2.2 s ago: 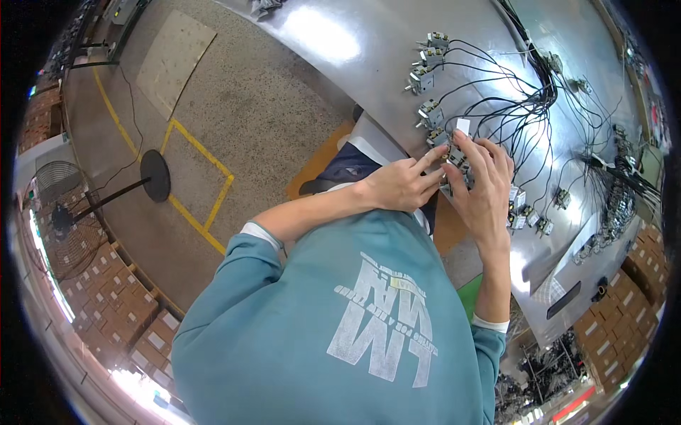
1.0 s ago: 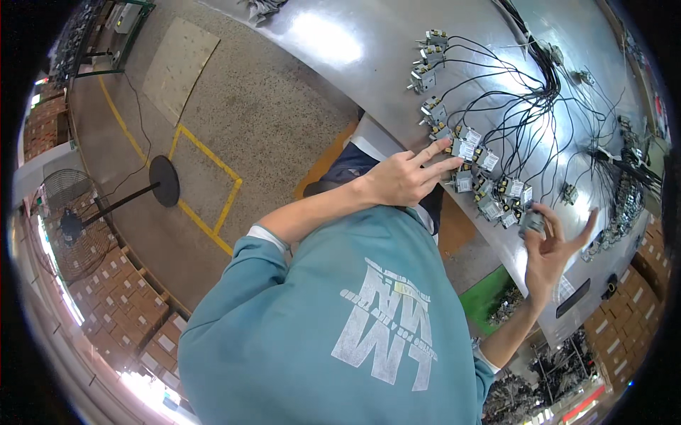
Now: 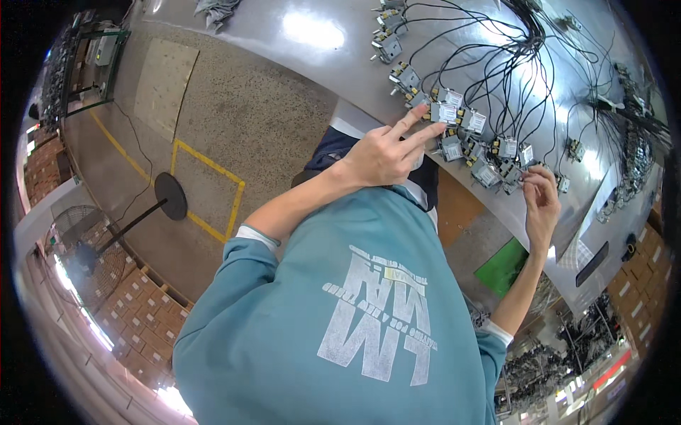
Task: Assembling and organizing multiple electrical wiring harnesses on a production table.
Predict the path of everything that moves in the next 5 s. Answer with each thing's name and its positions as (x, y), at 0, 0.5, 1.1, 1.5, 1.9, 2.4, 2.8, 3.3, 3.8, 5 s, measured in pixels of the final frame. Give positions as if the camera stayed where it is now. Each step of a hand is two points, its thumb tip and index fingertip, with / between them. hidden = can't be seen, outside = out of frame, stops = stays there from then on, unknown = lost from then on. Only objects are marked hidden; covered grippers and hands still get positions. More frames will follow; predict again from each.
bundle of black wires with metal switches: (498, 70) (498, 70) (498, 70) (498, 70) (498, 70) (517, 85) (533, 86) (507, 79) stops
long white label backing strip: (356, 120) (354, 120) (350, 119) (351, 115) (366, 121) (374, 121) (372, 120) (408, 122) (391, 115) (352, 128)
small white sticker label: (527, 170) (521, 166) (512, 167) (519, 154) hidden hidden hidden hidden hidden hidden
left hand: (412, 145)/(404, 147) (411, 147)/(405, 148) (406, 146)/(400, 146) (406, 143)/(402, 143) (426, 152)/(425, 147) (441, 179)/(454, 170) (438, 172)/(445, 166) (416, 104)/(419, 96) (392, 100)/(377, 106) (426, 177)/(431, 168)
right hand: (528, 182)/(527, 179) (520, 176)/(522, 175) (511, 170)/(517, 165) (522, 160)/(521, 157) (494, 140)/(500, 128) (439, 96)/(455, 80) (505, 144)/(511, 134) (460, 145)/(481, 124) (405, 128)/(410, 123) (469, 145)/(470, 142)

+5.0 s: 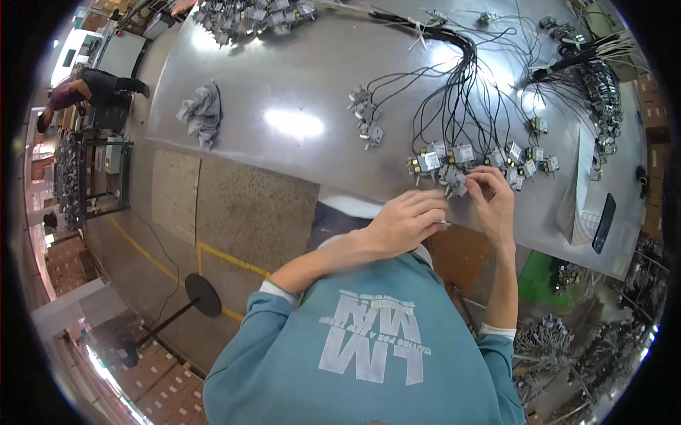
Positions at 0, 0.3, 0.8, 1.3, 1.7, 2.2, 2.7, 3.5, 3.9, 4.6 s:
bundle of black wires with metal switches: (460, 98) (460, 98) (460, 98) (460, 98) (460, 98) (460, 98) (460, 98) (476, 94) (472, 92) (468, 93)
long white label backing strip: (356, 204) (354, 202) (357, 207) (356, 209) (355, 206) (361, 208) (367, 209) (406, 209) (416, 221) (360, 201)
small white sticker label: (465, 175) (462, 177) (454, 176) (456, 175) (451, 173) (445, 171) (448, 173) hidden hidden hidden
small white sticker label: hidden hidden hidden hidden hidden hidden hidden (395, 95) (469, 142) (461, 171)
left hand: (439, 228)/(441, 218) (437, 212)/(438, 200) (438, 209)/(436, 201) (440, 210)/(435, 207) (443, 208)/(440, 199) (439, 201)/(432, 192) (443, 215)/(440, 204) (399, 199)/(398, 195) (413, 207)/(413, 203) (438, 212)/(440, 196)
right hand: (470, 181)/(471, 178) (470, 178)/(471, 176) (463, 179)/(466, 176) (465, 177)/(467, 176) (462, 176)/(464, 174) (470, 175)/(480, 177) (451, 163)/(450, 156) (398, 136)/(400, 96) (458, 173)/(492, 125) (470, 174)/(501, 132)

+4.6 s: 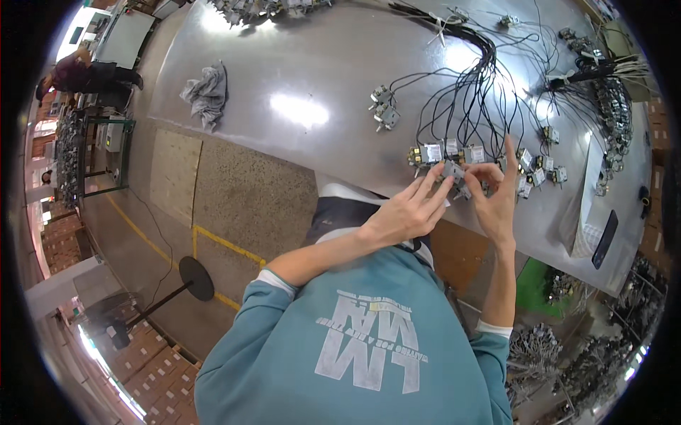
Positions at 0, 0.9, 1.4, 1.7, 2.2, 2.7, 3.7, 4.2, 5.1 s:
long white label backing strip: (356, 193) (365, 193) (372, 196) (377, 198) (427, 200) (427, 195) (394, 201) (372, 198) (382, 205)
small white sticker label: hidden hidden hidden hidden hidden hidden (419, 82) (384, 79) (446, 127)
left hand: (434, 211)/(437, 195) (446, 203)/(439, 195) (445, 201)/(445, 189) (447, 198)/(446, 186) (424, 181)/(419, 175) (424, 177)/(420, 181) (379, 176)/(387, 188) (352, 177)/(358, 192) (369, 184)/(369, 196)
right hand: (470, 175)/(504, 137) (471, 172)/(504, 130) (491, 166)/(529, 135) (481, 171)/(499, 141) (450, 187)/(451, 169) (443, 190)/(444, 183) (415, 138)/(435, 90) (391, 131)/(395, 88) (426, 169)/(448, 139)

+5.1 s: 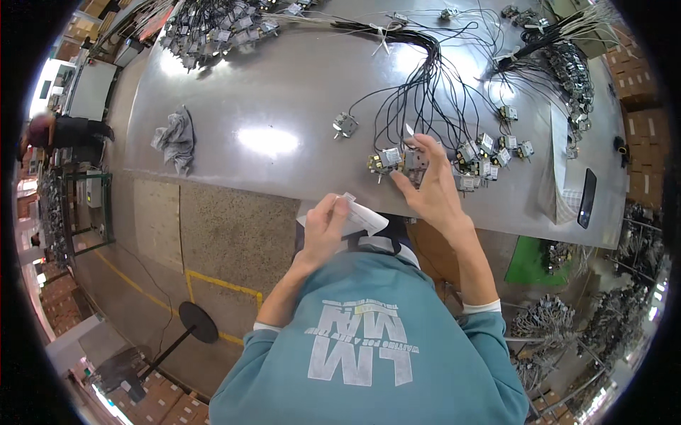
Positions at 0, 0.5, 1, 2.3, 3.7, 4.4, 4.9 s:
bundle of black wires with metal switches: (431, 96) (438, 88) (438, 88) (438, 88) (447, 85) (438, 83) (438, 83)
long white label backing strip: (363, 217) (390, 216) (401, 216) (415, 203) (385, 204) (391, 211) (395, 212)
small white sticker label: (410, 130) (438, 147) (433, 137) (440, 139) hidden hidden hidden
small white sticker label: hidden hidden hidden (413, 174) (383, 68) (446, 114) (450, 140)
left hand: (346, 199)/(349, 210) (377, 198)/(381, 204) (390, 197)/(390, 206) (408, 183)/(404, 192) (362, 182)/(368, 199) (372, 190)/(376, 203) (376, 188)/(380, 205)
right hand: (398, 174)/(414, 141) (442, 153)/(443, 156) (438, 141)/(444, 146) (417, 180)/(419, 176) (384, 105)/(387, 66) (435, 159)/(448, 119) (454, 146)/(454, 146)

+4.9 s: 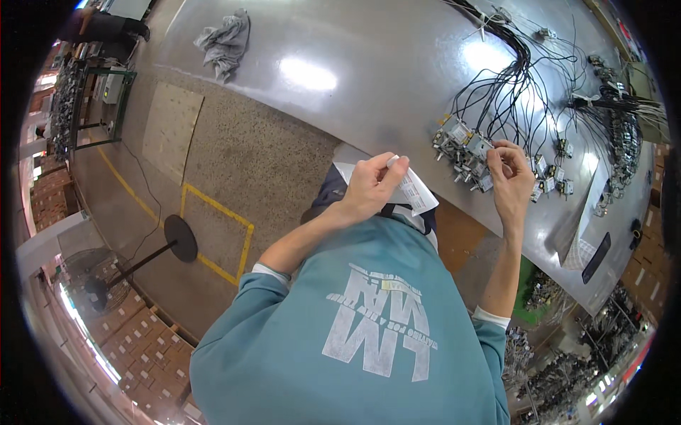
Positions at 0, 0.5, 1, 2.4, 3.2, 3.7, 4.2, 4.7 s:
bundle of black wires with metal switches: (511, 87) (511, 87) (511, 87) (455, 78) (437, 65) (443, 43) outside (500, 44)
long white label backing strip: (413, 191) (419, 190) (423, 191) (375, 173) (367, 161) (366, 167) (367, 168) (379, 187)
left hand: (404, 161)/(400, 179) (410, 161)/(407, 176) (414, 161)/(412, 177) (368, 148)/(368, 160) (357, 136)/(355, 150) (358, 143)/(359, 155) (355, 145)/(356, 155) (367, 158)/(369, 165)
right hand: (491, 151)/(490, 152) (495, 147)/(499, 149) (506, 139)/(514, 150) (450, 75)/(476, 59) (423, 74)/(437, 52) (408, 68)/(427, 41) (374, 22)/outside (461, 70)/(506, 46)

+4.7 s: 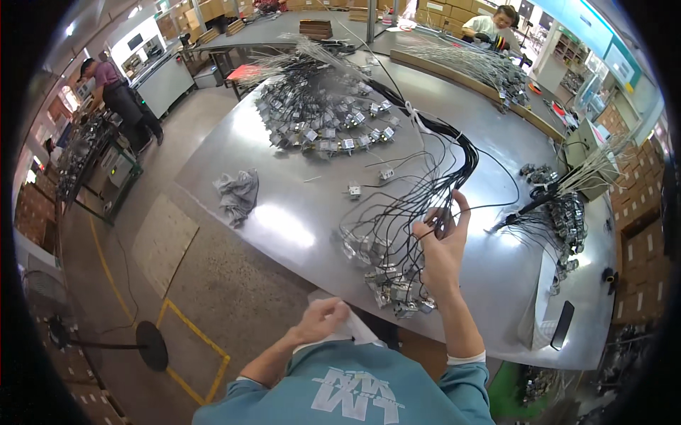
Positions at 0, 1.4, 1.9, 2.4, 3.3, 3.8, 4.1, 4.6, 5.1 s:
bundle of black wires with metal switches: (434, 202) (359, 234) (340, 251) (316, 262) (314, 277) (317, 296) (341, 277) (372, 298) (295, 277)
long white label backing strip: (354, 328) (330, 138) (341, 140) (145, 178) (243, 362) (263, 365) (277, 352) (295, 351) (274, 363)
left hand: (343, 305)/(344, 311) (363, 22)/(369, 36) (411, 46)/(394, 55) (95, 22)/(115, 19) (187, 347)/(195, 354) (219, 358)/(226, 363) (264, 343)/(263, 347) (328, 337)/(328, 337) (256, 353)/(273, 353)
right hand: (414, 224)/(448, 193) (367, 248)/(372, 223) (342, 277)/(344, 252) (311, 295)/(308, 267) (308, 305)/(327, 256) (313, 326)/(319, 293) (338, 304)/(344, 275) (375, 328)/(379, 298) (306, 310)/(304, 273)

